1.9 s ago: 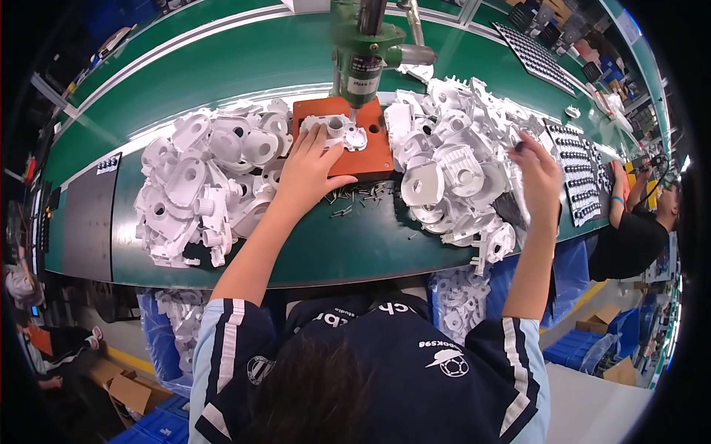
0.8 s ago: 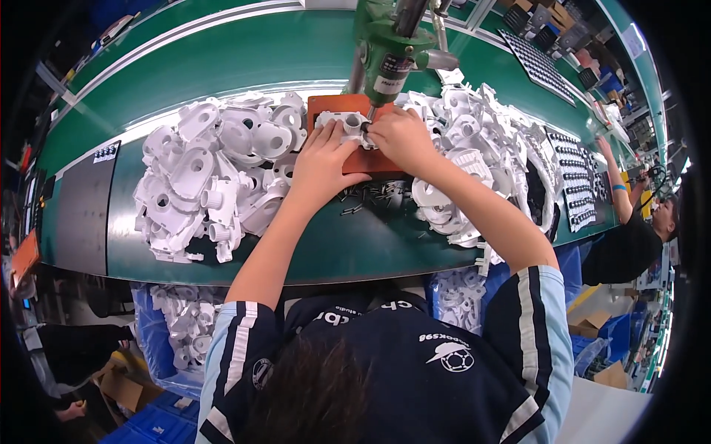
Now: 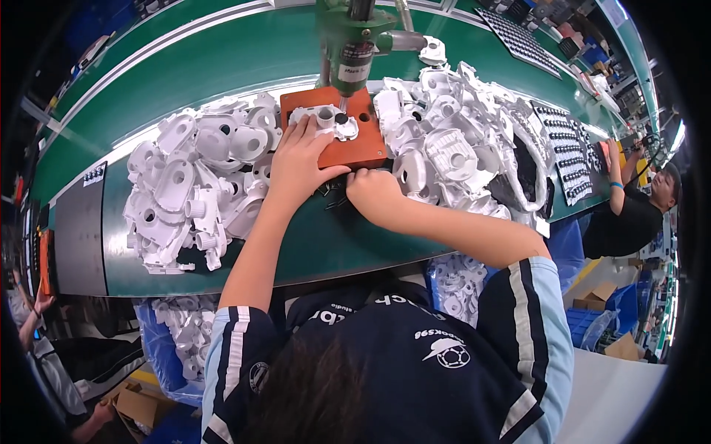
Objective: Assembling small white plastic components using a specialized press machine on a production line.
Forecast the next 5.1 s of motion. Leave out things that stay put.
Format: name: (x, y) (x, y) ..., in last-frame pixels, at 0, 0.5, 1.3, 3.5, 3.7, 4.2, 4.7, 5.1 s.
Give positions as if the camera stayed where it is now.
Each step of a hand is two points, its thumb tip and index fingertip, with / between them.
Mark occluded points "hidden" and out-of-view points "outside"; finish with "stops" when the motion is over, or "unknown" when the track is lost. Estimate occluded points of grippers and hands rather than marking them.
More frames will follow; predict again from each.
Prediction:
white plastic housing assembly: (324, 122) (322, 124) (322, 122) (326, 121) (327, 115) (261, 69) hidden hidden
press lever with red knob: (404, 13) (404, 13) (404, 13) outside outside outside stops
white oval plastic housing: hidden hidden hidden hidden hidden hidden (234, 112) (207, 114)
small metal pin: hidden (382, 138) (343, 111) hidden hidden hidden hidden hidden
left hand: (343, 168)/(328, 133) (343, 168)/(328, 136) (344, 167)/(330, 134) (324, 129)/(311, 99) (310, 121)/(302, 93) (265, 78)/(256, 64) (236, 83)/(238, 82) (196, 72)/(215, 73)
right hand: (360, 190)/(357, 179) (384, 144)/(387, 138) (345, 112)/(351, 105) outside outside (474, 123)/(488, 104) (513, 128)/(516, 124) (523, 124)/(523, 125)

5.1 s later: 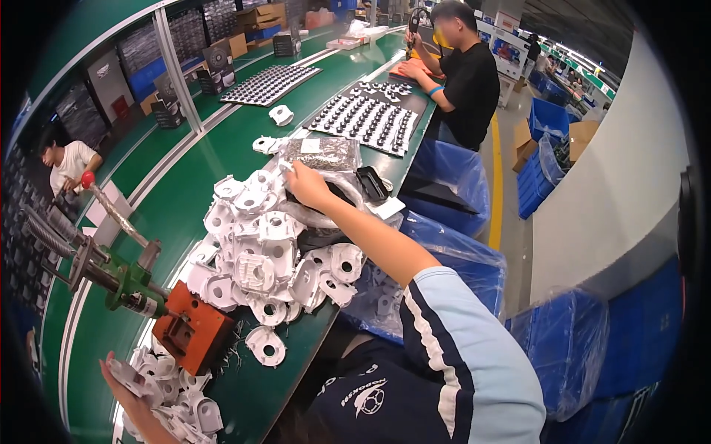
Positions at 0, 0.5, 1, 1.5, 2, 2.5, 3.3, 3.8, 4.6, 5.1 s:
white oval plastic housing: (131, 379) (223, 370) (237, 363) (245, 358) (243, 354) (208, 339) (179, 332) stops
white plastic cover plate: (284, 171) (239, 281) (227, 353) (237, 349) (238, 347) (206, 325) (190, 321) (194, 323) stops
small black round insert: hidden hidden hidden hidden hidden hidden hidden (203, 300) (180, 323) (181, 324)
left hand: (103, 362)/(111, 352) (191, 357)/(184, 344) (203, 349)/(205, 343) (204, 340)/(205, 337) (210, 349)/(205, 342) (220, 361)/(207, 355) (189, 349)/(183, 349) (198, 345)/(188, 346) (219, 350)/(189, 345) (220, 352)/(189, 346)
right hand: (288, 173)/(292, 170) (225, 268)/(226, 271) (215, 339)/(215, 334) (223, 334)/(227, 331) (227, 328)/(233, 331) (282, 216)/(284, 208) (357, 206)/(353, 201) (214, 278)/(219, 276) (186, 310)/(185, 303) (241, 325)/(241, 319)

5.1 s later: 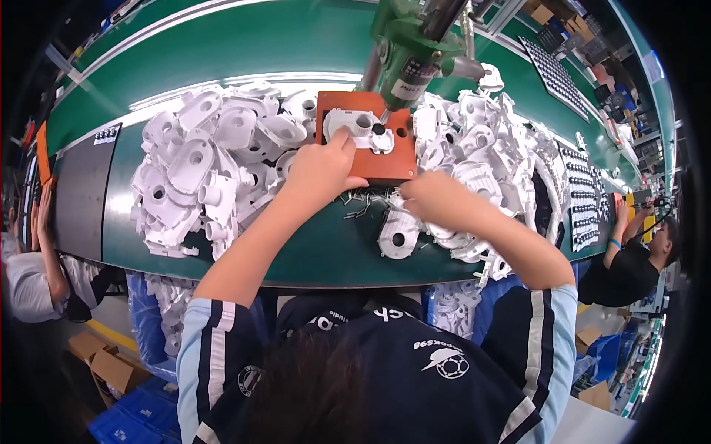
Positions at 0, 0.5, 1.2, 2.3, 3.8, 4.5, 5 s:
press lever with red knob: (468, 31) (468, 31) (468, 31) (468, 31) (474, 25) (559, 133) (520, 54)
white oval plastic housing: (353, 129) (354, 128) (356, 128) (355, 127) (361, 127) (348, 131) (341, 94)
small metal pin: hidden hidden (393, 193) (384, 118) hidden hidden hidden
left hand: (360, 184)/(341, 144) (360, 183)/(341, 143) (360, 180)/(343, 142) (360, 179)/(341, 145) (366, 182)/(348, 142) (357, 165)/(332, 131) (342, 95)/(329, 72)
right hand: (412, 195)/(414, 190) (375, 201)/(371, 190) (399, 191)/(400, 188) (400, 122)/(397, 114) outside (633, 198)/(565, 172) (561, 81)/(545, 68)

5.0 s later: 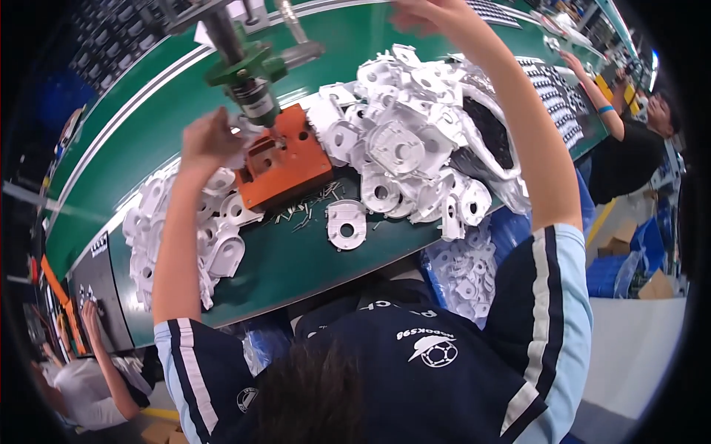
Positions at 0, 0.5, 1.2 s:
white oval plastic housing: (237, 135) (230, 95) (230, 95)
left hand: (243, 134)/(223, 121) (213, 163)/(201, 158) (183, 225)/(173, 218)
right hand: outside (448, 135)/(449, 108) (453, 131)/(468, 90)

